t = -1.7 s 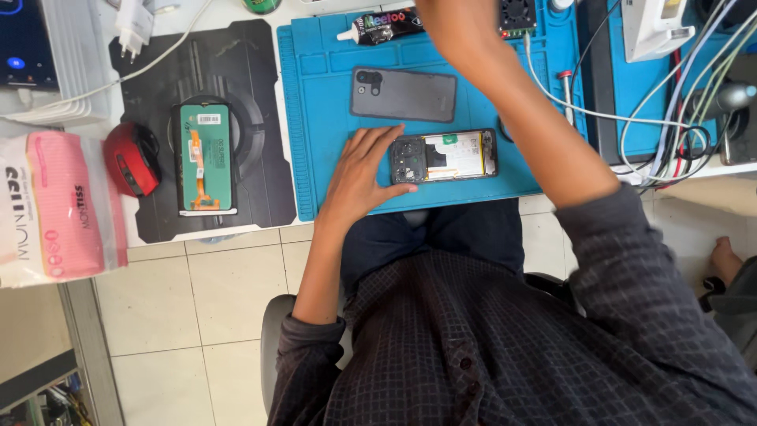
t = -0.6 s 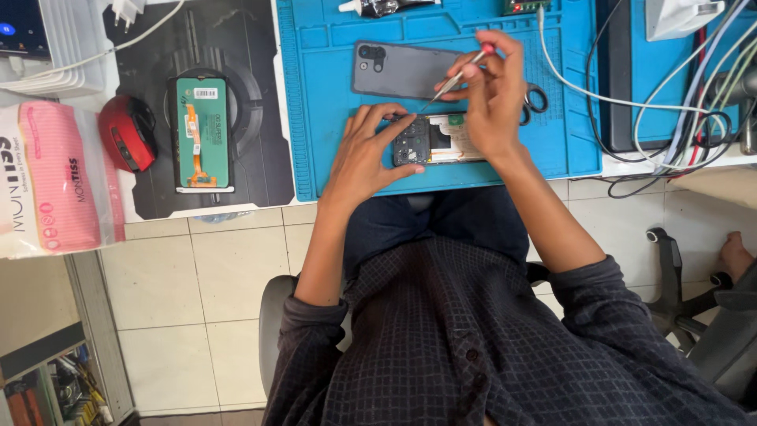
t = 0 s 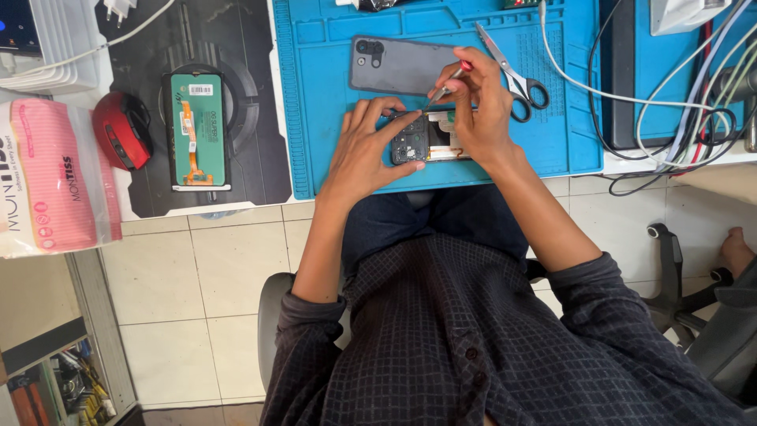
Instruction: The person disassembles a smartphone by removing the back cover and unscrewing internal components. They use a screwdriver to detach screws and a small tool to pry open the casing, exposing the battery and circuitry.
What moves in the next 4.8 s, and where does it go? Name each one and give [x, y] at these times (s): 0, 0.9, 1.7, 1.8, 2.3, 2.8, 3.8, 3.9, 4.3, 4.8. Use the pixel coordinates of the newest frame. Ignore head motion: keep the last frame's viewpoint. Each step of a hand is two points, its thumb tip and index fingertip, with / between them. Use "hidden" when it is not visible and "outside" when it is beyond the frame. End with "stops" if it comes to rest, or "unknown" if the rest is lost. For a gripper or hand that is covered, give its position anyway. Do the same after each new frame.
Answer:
precision screwdriver with red cap: [444, 90] [420, 90] [417, 84] [417, 83] [417, 87] [415, 88] [439, 87] [444, 88] [433, 112] [429, 113]
gray phone back cover: [403, 66] [418, 80] [426, 72] stops
left hand: [421, 175]/[415, 110] [398, 114]/[378, 31] [405, 177]/[396, 90] [401, 178]/[389, 88] [409, 142]/[404, 110] [409, 130]/[409, 112] [410, 124]/[410, 113] [407, 118]/[405, 111] [420, 77]/[419, 74] [427, 85]/[430, 62]
right hand: [446, 81]/[456, 49] [417, 96]/[413, 67] [419, 89]/[412, 60] [423, 86]/[409, 58] [414, 83]/[404, 58] [413, 86]/[403, 51] [437, 91]/[443, 48] [444, 87]/[458, 43] [430, 112]/[433, 76] [407, 130]/[411, 102]

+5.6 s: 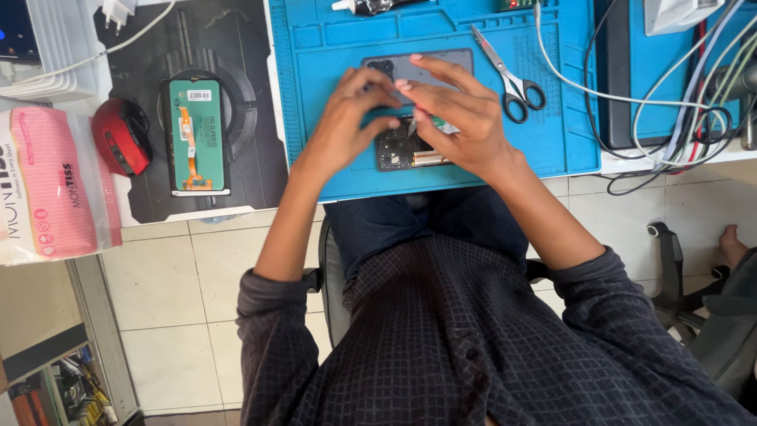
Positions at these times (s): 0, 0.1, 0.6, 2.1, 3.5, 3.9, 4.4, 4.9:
precision screwdriver with red cap: [415, 118] [413, 122] [415, 116] [395, 109] [389, 94] [387, 89] [399, 82] [393, 96]
left hand: [397, 126]/[397, 102] [399, 137]/[402, 120] [401, 147]/[406, 133] [410, 86]/[423, 69] [383, 128]/[386, 111] [385, 128]/[386, 112] [367, 118]/[369, 106] [374, 80]/[382, 66]
right hand: [422, 112]/[403, 86] [419, 114]/[404, 83] [418, 107]/[405, 80] [392, 117]/[388, 85] [396, 79]/[375, 59] [386, 92]/[376, 50] [393, 86]/[397, 36] [380, 101]/[376, 59]

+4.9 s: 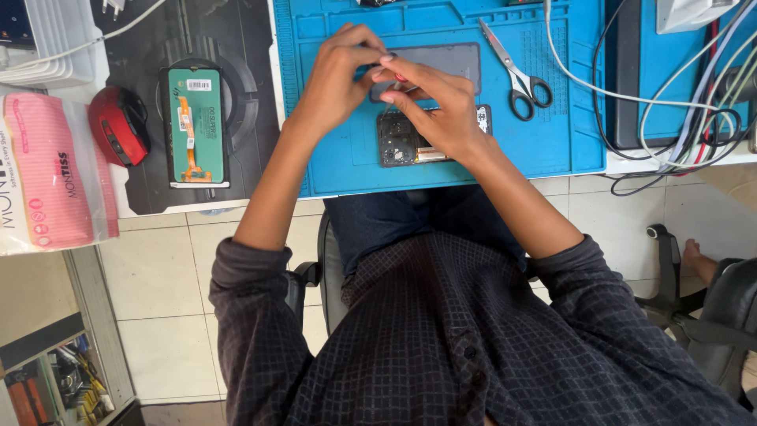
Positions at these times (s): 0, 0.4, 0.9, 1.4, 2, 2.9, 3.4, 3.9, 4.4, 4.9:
precision screwdriver with red cap: [399, 91] [394, 91] [387, 92] [381, 92] [383, 94] [390, 107] [397, 110] [365, 140] [375, 125] [386, 108]
left hand: [379, 75]/[387, 61] [416, 68]/[424, 57] [402, 67]/[415, 49] [376, 121]/[376, 101] [378, 125]/[380, 107] [367, 101]/[373, 90] [396, 74]/[406, 62] [414, 81]/[428, 67] [379, 81]/[381, 70] [380, 141]/[382, 124]
right hand: [386, 96]/[383, 53] [381, 102]/[382, 69] [371, 100]/[360, 68] [379, 92]/[363, 59] [388, 84]/[367, 47] [386, 115]/[378, 68] [389, 116]/[384, 76] [364, 141]/[360, 119] [373, 117]/[364, 84] [381, 109]/[367, 80]

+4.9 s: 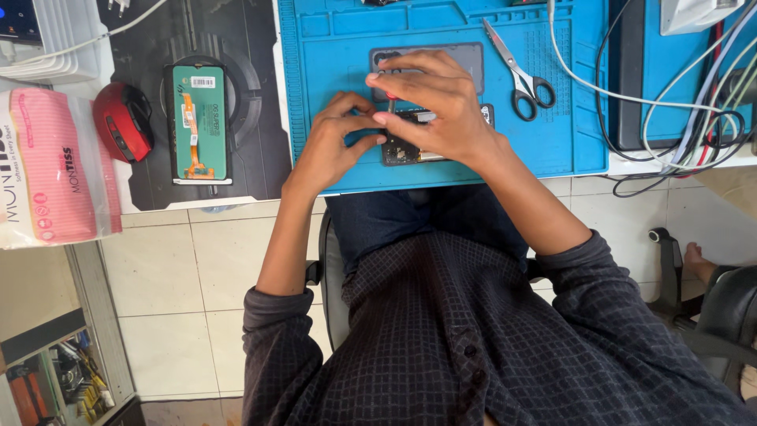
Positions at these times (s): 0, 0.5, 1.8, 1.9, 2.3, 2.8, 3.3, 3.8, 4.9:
precision screwdriver with red cap: [390, 109] [392, 107] [462, 104] [450, 122] [437, 129] [429, 144] [421, 150] [426, 144] [424, 137]
left hand: [383, 142]/[386, 124] [383, 144]/[388, 125] [420, 86]/[420, 76] [423, 78]/[424, 68] [424, 78]/[431, 67] [409, 85]/[416, 72] [401, 182]/[388, 98] [405, 178]/[397, 109] [413, 174]/[415, 153]
right hand: [385, 109]/[372, 80] [393, 109]/[376, 78] [452, 104]/[488, 60] [443, 119]/[470, 76] [431, 133]/[445, 92] [407, 156]/[422, 134] [415, 149]/[416, 133] [424, 144]/[418, 126] [418, 142]/[417, 107]

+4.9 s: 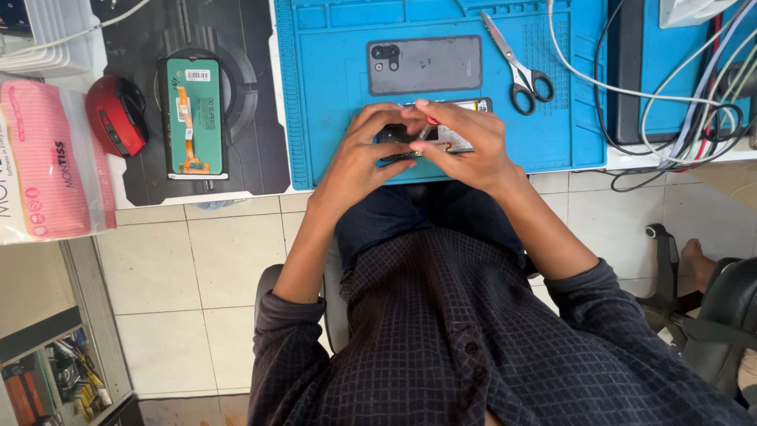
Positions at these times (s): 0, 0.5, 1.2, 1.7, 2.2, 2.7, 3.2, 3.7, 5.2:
precision screwdriver with red cap: [425, 133] [436, 127] [428, 120] [419, 125] [417, 131] [393, 138] [402, 139] [402, 137] [408, 125]
left hand: [413, 170]/[415, 149] [412, 162]/[413, 148] [411, 70]/[420, 50] [390, 174]/[386, 84] [389, 171]/[384, 85] [388, 170]/[385, 88] [388, 170]/[386, 97] [391, 172]/[388, 114] [385, 160]/[381, 151]
right hand: [418, 138]/[418, 101] [434, 128]/[447, 84] [424, 121]/[444, 82] [412, 130]/[427, 92] [408, 135]/[419, 98] [392, 142]/[386, 118] [396, 147]/[386, 115] [399, 137]/[393, 114] [405, 127]/[410, 86]

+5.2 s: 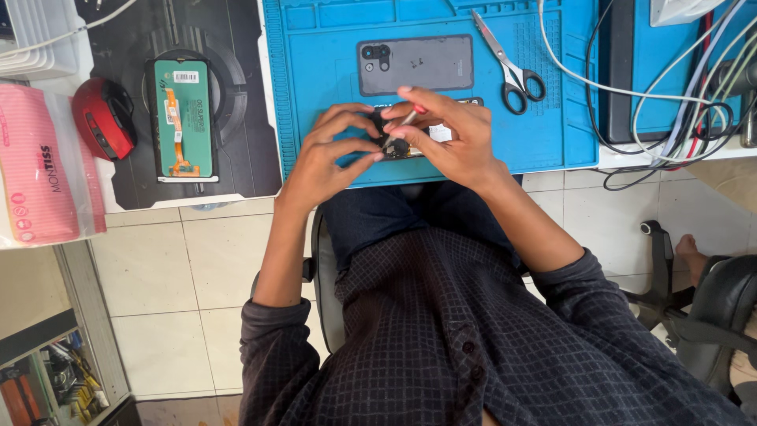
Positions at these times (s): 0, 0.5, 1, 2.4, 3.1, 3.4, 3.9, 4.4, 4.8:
precision screwdriver with red cap: [402, 127] [390, 135] hidden [382, 134] [389, 131] [398, 124] [397, 127] [372, 143] hidden
left hand: [379, 161]/[375, 152] [365, 112]/[363, 102] [411, 76]/[418, 67] [379, 172]/[381, 148] [382, 166]/[381, 151] [374, 153]/[371, 143] [359, 103]/[358, 92] [416, 73]/[418, 65] [404, 70]/[416, 55]
right hand: [398, 129]/[403, 87] [384, 145]/[383, 108] [367, 169]/[362, 137] [388, 131]/[365, 108] [387, 135]/[374, 101] [394, 127]/[390, 89] [390, 132]/[383, 98] [366, 150]/[361, 118] [366, 156]/[355, 114]

